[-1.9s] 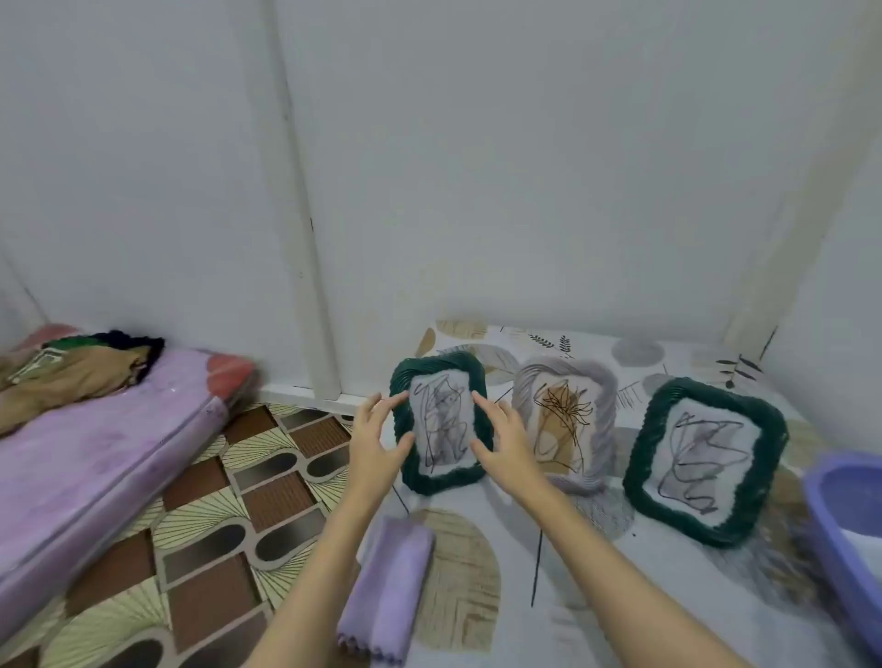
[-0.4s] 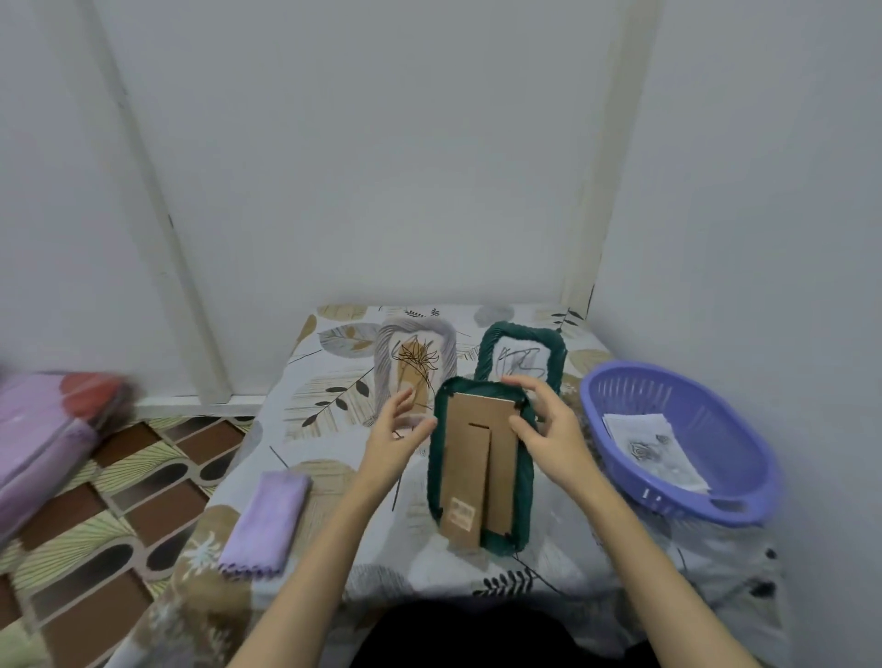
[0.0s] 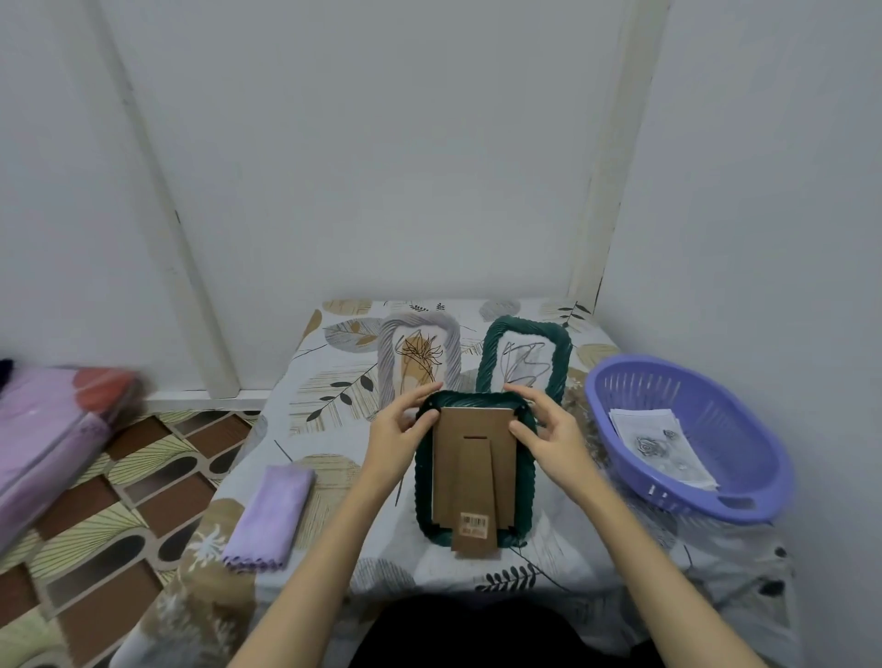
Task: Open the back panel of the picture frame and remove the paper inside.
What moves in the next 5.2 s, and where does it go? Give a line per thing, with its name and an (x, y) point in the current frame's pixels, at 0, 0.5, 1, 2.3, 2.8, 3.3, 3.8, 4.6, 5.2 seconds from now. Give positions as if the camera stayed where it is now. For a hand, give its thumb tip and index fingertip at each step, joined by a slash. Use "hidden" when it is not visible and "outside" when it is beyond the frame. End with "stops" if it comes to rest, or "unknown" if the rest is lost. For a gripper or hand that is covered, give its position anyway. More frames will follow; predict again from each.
green picture frame: (475, 468) (473, 469) (466, 467) (450, 489) stops
brown cardboard back panel: (474, 470) (473, 470) (464, 464) (448, 484) (447, 486) (448, 486) (448, 486) (455, 457) (457, 465)
left hand: (435, 410)/(441, 379) (437, 407)/(442, 382) (428, 397)/(433, 383) (430, 513)/(424, 477) (430, 560)/(421, 531) (433, 560)/(426, 543) (441, 548)/(425, 530) (455, 493)/(444, 486) (450, 495)/(443, 489)
right hand: (509, 422)/(501, 386) (510, 411)/(506, 384) (494, 396)/(491, 382) (477, 492)/(480, 460) (488, 543)/(486, 518) (488, 540)/(484, 524) (488, 547)/(486, 534) (464, 503)/(469, 489) (464, 507)/(469, 496)

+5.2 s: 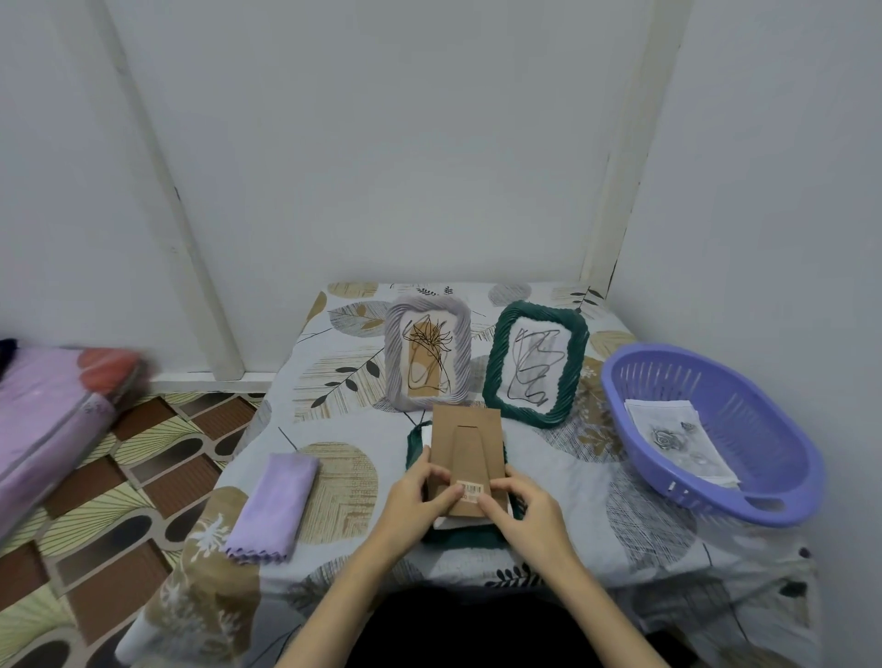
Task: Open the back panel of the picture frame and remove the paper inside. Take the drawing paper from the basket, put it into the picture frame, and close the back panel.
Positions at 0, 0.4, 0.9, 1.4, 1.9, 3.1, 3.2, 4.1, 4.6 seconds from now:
brown cardboard back panel: (467, 457) (462, 452) (353, 457) (358, 468) stops
paper with gray abstract drawing: (452, 521) (452, 521) (452, 521) (452, 521) (446, 477) (560, 432) (587, 443) (636, 477) (628, 484)
left hand: (460, 488)/(453, 481) (454, 479)/(451, 473) (347, 478)/(340, 439) (383, 497)/(375, 462) (428, 483)/(418, 459) (525, 450)/(521, 403) (548, 459)/(547, 410) (608, 458)/(611, 446) (640, 432)/(610, 390)
right hand: (475, 501)/(480, 490) (483, 484)/(484, 467) (473, 506)/(472, 479) (484, 493)/(484, 477) (477, 488)/(494, 476) (612, 447)/(616, 420) (633, 455)/(627, 420) (658, 468)/(637, 430) (693, 466)/(715, 450)

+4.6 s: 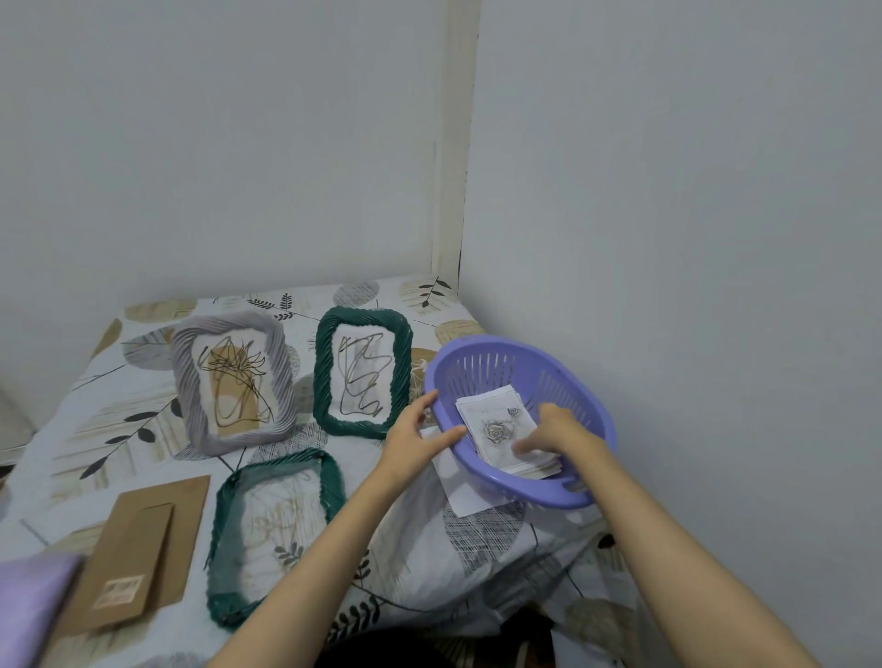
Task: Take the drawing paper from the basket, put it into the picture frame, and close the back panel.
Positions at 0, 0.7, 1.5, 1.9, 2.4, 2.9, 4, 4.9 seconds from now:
paper with gray flower drawing: (504, 430) (501, 432) (474, 382) (390, 401) (277, 497) (279, 517) (277, 520) (278, 510)
left hand: (463, 428)/(437, 389) (462, 429)/(435, 389) (456, 364)/(469, 360) (372, 429)/(361, 379) (243, 515)/(237, 482) (238, 552)/(236, 507) (235, 541)/(224, 501) (239, 529)/(223, 517)
right hand: (517, 449)/(536, 428) (529, 447)/(548, 430) (489, 401)/(492, 407) (416, 418)/(416, 399) (314, 510)/(313, 481) (339, 524)/(317, 497) (320, 517)/(323, 488) (319, 526)/(324, 490)

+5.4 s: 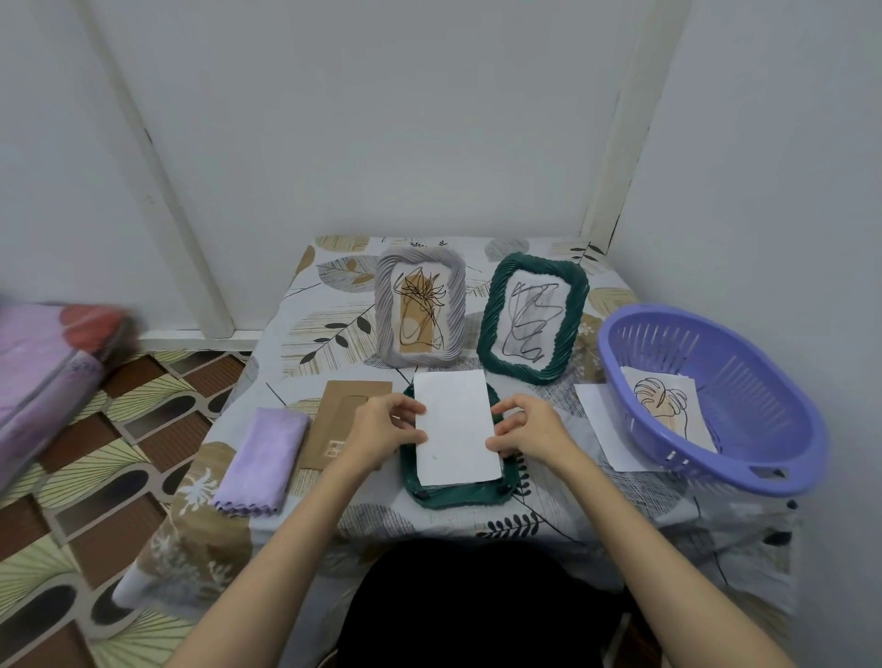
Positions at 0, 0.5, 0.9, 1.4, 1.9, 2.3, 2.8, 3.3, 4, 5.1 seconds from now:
brown cardboard back panel: (343, 423) (343, 423) (343, 423) (343, 423) (343, 423) (343, 423) (343, 423) (352, 423) (374, 381) (458, 421)
left hand: (426, 439)/(424, 414) (424, 451)/(426, 419) (426, 455)/(427, 415) (425, 451)/(428, 420) (455, 467)/(440, 401) (454, 474)/(439, 405) (453, 473)/(439, 406) (375, 418)/(322, 395) (398, 387)/(355, 338) (454, 446)/(440, 379)
right hand: (489, 448)/(494, 418) (489, 455)/(491, 421) (491, 460)/(490, 426) (488, 450)/(482, 407) (467, 445)/(470, 412) (468, 446)/(469, 414) (469, 446)/(469, 415) (469, 446)/(468, 415) (468, 444)/(468, 413) (467, 451)/(478, 385)

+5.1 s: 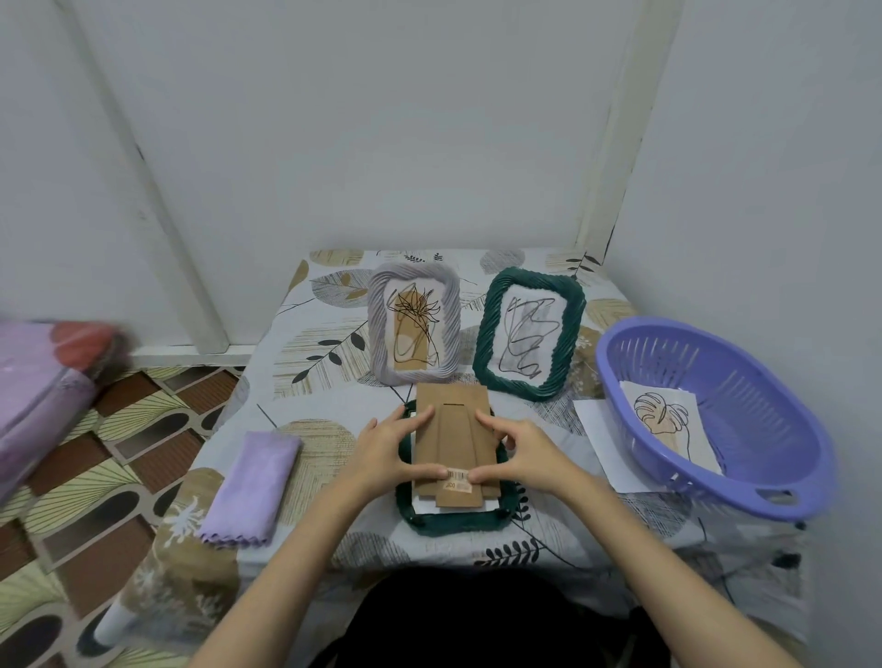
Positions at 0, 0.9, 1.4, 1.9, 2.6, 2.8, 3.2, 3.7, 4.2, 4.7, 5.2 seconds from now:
brown cardboard back panel: (453, 442) (452, 455) stops
left hand: (450, 469)/(434, 399) (436, 497)/(429, 417) (433, 497)/(429, 421) (432, 499)/(430, 428) (452, 490)/(439, 421) (452, 492)/(438, 424) (451, 492)/(437, 425) (452, 475)/(438, 425) (432, 435)/(412, 398) (433, 435)/(412, 398) (463, 482)/(445, 442)
right hand: (463, 474)/(474, 404) (461, 483)/(469, 410) (474, 490)/(469, 420) (479, 464)/(470, 433) (465, 464)/(466, 430) (473, 413)/(480, 384) (470, 415)/(471, 396) (460, 436)/(473, 412) stops

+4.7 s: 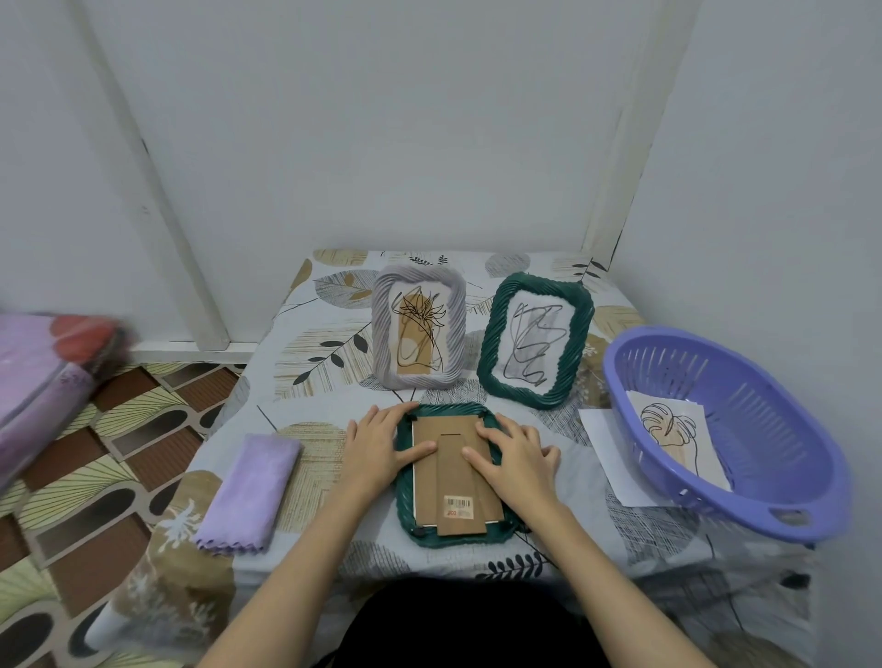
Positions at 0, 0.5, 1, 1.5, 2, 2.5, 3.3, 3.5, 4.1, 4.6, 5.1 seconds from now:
paper with gray flower drawing: hidden hidden hidden hidden hidden hidden hidden hidden (467, 459) (444, 478) (444, 478)
folded lilac cloth: (249, 492) (249, 492) (249, 492) (249, 492) (249, 492) (249, 492) (249, 492) (249, 492) (249, 492) (249, 492) (268, 488)
left hand: (435, 442)/(415, 403) (466, 492)/(448, 449) (461, 494)/(449, 447) (462, 495)/(449, 448) (433, 522)/(433, 470) (428, 530)/(429, 478) (404, 500)/(407, 446) (399, 439)/(394, 422) (441, 470)/(411, 436) (411, 476)/(394, 436) (258, 477)/(233, 454)
right hand: (465, 444)/(477, 421) (464, 447)/(476, 421) (493, 522)/(491, 498) (493, 496)/(493, 500) (468, 518)/(470, 481) (470, 518)/(471, 482) (462, 540)/(460, 494) (456, 481)/(456, 443) (510, 456)/(514, 421) (482, 498)/(481, 463) (479, 531)/(482, 464)

